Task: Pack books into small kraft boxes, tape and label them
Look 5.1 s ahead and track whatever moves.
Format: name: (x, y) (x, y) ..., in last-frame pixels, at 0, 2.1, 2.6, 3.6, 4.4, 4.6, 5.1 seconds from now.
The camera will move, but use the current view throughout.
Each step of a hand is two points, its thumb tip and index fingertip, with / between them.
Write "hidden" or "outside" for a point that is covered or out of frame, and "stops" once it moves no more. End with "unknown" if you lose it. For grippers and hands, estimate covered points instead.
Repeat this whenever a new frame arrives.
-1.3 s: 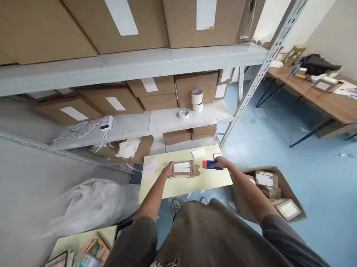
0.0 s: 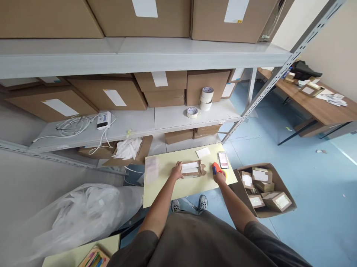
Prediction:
small kraft box: (191, 169) (179, 165) (180, 171) (178, 175) (185, 174) (184, 172) (184, 170)
left hand: (183, 179)/(183, 162) (171, 170)/(171, 163) (171, 178)/(163, 166) (176, 185)/(176, 169) (179, 184)/(182, 169) (179, 183)/(179, 173) (180, 181)/(177, 170)
right hand: (214, 173)/(215, 173) (191, 169)/(191, 163) (193, 177)/(192, 167) (186, 176)/(183, 174) (192, 173)/(191, 165) (193, 173)/(190, 166) (193, 172)/(189, 158)

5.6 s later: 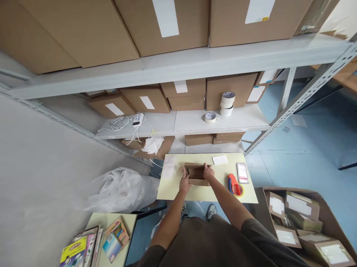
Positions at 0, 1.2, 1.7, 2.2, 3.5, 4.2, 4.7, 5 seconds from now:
book in translucent wrap: (168, 167) (169, 165) (167, 166) (168, 159) (196, 174) (196, 174) (196, 174) hidden
left hand: (192, 186)/(191, 176) (165, 172)/(165, 165) (161, 170)/(163, 167) (163, 164)/(163, 161) (184, 173)/(179, 168) (191, 180)/(190, 173) (191, 175)/(191, 160) (189, 176)/(191, 164)
right hand: (205, 174)/(204, 165) (172, 169)/(176, 164) (165, 168)/(171, 162) (171, 162)/(173, 156) (208, 168)/(207, 160) (203, 187)/(203, 174) (208, 183)/(209, 171) (208, 181)/(208, 169)

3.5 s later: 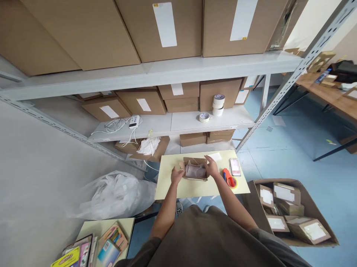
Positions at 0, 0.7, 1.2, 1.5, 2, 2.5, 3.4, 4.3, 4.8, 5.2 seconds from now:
small kraft box: (195, 170) (194, 169) (196, 170) (195, 172) (195, 171) (194, 169) (194, 170) (188, 172) (183, 173) (183, 173)
red and blue tape dispenser: (229, 178) (229, 178) (229, 178) (229, 178) (229, 178) (226, 174) (225, 173) (191, 170) (194, 172) (194, 173)
left hand: (183, 171)/(177, 166) (190, 176)/(188, 170) (189, 172)/(188, 158) (187, 173)/(189, 162) (190, 174)/(189, 168) stops
right hand: (205, 163)/(203, 156) (201, 182)/(200, 170) (205, 178)/(206, 167) (206, 177)/(204, 165) (205, 176)/(202, 169) (222, 173)/(222, 166) (225, 178)/(225, 176) (188, 171)/(189, 170) (188, 173)/(191, 173) (188, 175)/(191, 174)

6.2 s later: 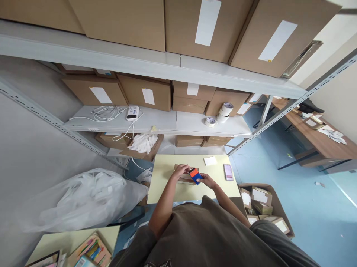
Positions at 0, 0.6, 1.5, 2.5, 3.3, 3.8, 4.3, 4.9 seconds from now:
small kraft box: (186, 176) (186, 176) (186, 176) hidden (198, 176) (194, 174) (180, 172) (193, 174)
red and blue tape dispenser: (196, 176) (195, 175) (196, 172) (192, 172) (210, 176) (220, 179) (183, 168) (209, 176)
left hand: (189, 164)/(191, 169) (189, 165)/(189, 168) (173, 164)/(175, 164) unknown
right hand: (197, 180)/(197, 179) (195, 179)/(196, 177) (196, 172)/(200, 174) (190, 173)/(195, 173) (208, 176)/(214, 176) (218, 177)/(224, 180) (182, 169)/(188, 167) (207, 175)/(214, 177)

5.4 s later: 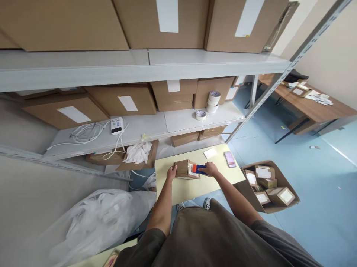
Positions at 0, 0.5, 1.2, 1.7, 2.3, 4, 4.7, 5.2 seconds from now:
small kraft box: (186, 170) (191, 170) (198, 171) (185, 169) (185, 171) (190, 169) (191, 169) (189, 172)
red and blue tape dispenser: (200, 169) (184, 172) (224, 170) (198, 167) (190, 168) (205, 165) (213, 167) hidden
right hand: (198, 170)/(205, 170) (183, 172)/(188, 169) (221, 170)/(227, 171) (197, 168)/(203, 168) (189, 168)/(194, 165) (202, 167)/(202, 164) (210, 167)/(215, 166) unknown

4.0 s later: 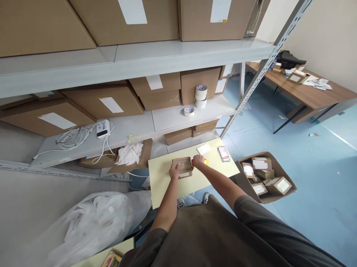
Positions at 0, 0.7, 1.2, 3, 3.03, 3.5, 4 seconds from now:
red and blue tape dispenser: (198, 162) (205, 163) hidden (217, 166) stops
right hand: (194, 164)/(195, 161) (201, 164)/(207, 163) unknown

